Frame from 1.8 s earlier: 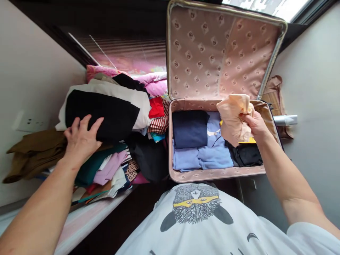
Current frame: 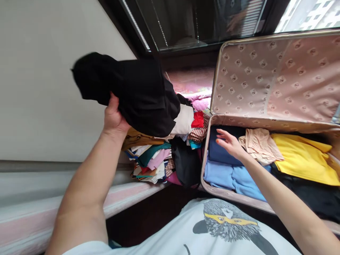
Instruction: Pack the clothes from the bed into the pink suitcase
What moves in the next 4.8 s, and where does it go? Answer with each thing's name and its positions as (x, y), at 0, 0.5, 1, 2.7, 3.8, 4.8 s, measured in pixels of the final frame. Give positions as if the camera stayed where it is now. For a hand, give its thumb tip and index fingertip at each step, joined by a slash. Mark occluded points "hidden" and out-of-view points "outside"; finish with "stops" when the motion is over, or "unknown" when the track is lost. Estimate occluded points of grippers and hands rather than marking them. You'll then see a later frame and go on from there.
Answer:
black garment: (133, 92) (240, 158) (235, 172) (233, 170) (225, 175) hidden
white garment: (183, 119) (183, 119) (183, 119) (183, 119) (141, 93) (241, 170)
left hand: (116, 89)/(130, 86) (218, 143)/(218, 139) (219, 184)/(211, 167) (217, 170)/(221, 165) (131, 90)/(136, 86) (219, 173)/(219, 170)
right hand: (215, 138)/(214, 129) (272, 157)/(250, 150) (241, 170)/(240, 162) (234, 183)/(230, 177) (208, 163)/(207, 157) unknown

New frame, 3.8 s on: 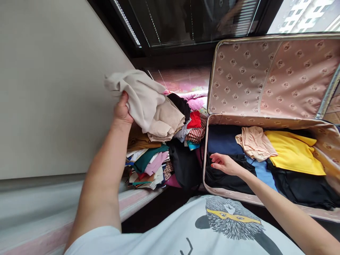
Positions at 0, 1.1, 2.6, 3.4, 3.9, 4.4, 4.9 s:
white garment: (138, 96) (244, 171) (233, 170) (235, 174) stops
cream drawstring shorts: (167, 117) (167, 117) (167, 117) (162, 115) (160, 116) (153, 109) (203, 118)
left hand: (126, 92)/(131, 88) (221, 175)/(220, 171) (202, 151)/(203, 137) (153, 128)/(157, 128) (144, 122)/(147, 117) unknown

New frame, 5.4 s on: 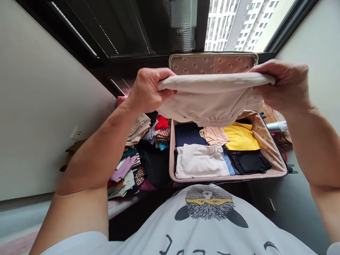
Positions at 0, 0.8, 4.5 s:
cream drawstring shorts: (212, 97) (198, 134) (194, 133)
beige folded trousers: (138, 129) (138, 129) (236, 156)
left hand: (176, 90)/(173, 87) (190, 136)/(189, 126) (229, 173)/(225, 171)
right hand: (253, 85)/(243, 79) (202, 136)/(200, 127) (247, 148)/(244, 144)

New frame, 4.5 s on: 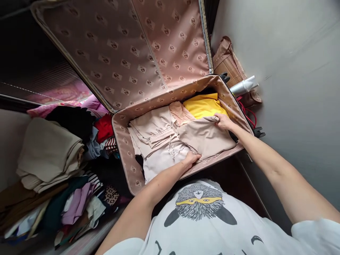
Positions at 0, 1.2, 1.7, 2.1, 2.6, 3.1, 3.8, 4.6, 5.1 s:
beige folded trousers: (49, 152) (30, 156) (10, 163) outside (100, 209) (208, 140) (199, 110) stops
tan elastic-waist shorts: hidden hidden (49, 149) (49, 149) (49, 149) (49, 149) (49, 149) (37, 151) outside
left hand: (202, 157)/(199, 156) (72, 146)/(69, 144) (34, 158)/(47, 153) (21, 169)/(28, 162) (104, 209)/(117, 182) (184, 144)/(189, 133) (200, 134)/(204, 125) (77, 153)/(66, 149) outside
right hand: (216, 123)/(213, 119) (95, 163)/(97, 157) unknown

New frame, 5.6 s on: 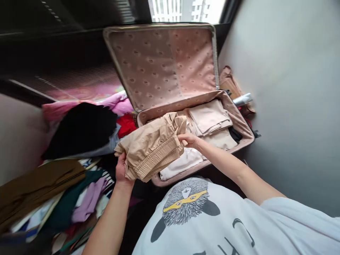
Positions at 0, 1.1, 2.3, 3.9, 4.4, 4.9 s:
tan elastic-waist shorts: (153, 146) (226, 137) stops
black folded garment: (82, 130) (82, 130) hidden (172, 125) (174, 128) (171, 127)
left hand: (126, 148)/(133, 143) (220, 150)/(218, 139) unknown
right hand: (176, 134)/(170, 135) (219, 139)/(223, 127) (169, 148)/(166, 144) (184, 131)/(186, 122) (189, 127)/(186, 125) (186, 138)/(183, 130)

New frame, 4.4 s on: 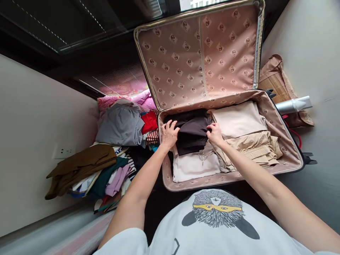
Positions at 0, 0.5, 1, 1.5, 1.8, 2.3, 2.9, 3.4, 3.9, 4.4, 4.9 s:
light gray garment: (121, 125) (121, 125) (121, 125) (102, 124) (55, 143) (181, 157) (243, 120) (243, 122) (239, 121) (238, 123) (242, 125)
left hand: (177, 133)/(181, 132) (192, 149)/(192, 138) (148, 134)/(149, 131) (113, 126)/(111, 126) (67, 127)/(65, 127) (181, 146)/(178, 143) (250, 123)/(244, 113) (238, 146)/(239, 135) (207, 165)/(208, 160) (217, 138)/(218, 135) (226, 118)/(230, 107)
right hand: (208, 132)/(205, 129) (203, 143)/(201, 134) (205, 146)/(204, 139) (191, 147)/(189, 136) (144, 163)/(145, 125) (207, 155)/(199, 140) (256, 121)/(265, 108) (245, 131)/(248, 123) (243, 145)/(236, 129) (241, 114)/(241, 107) (253, 111)/(250, 113)

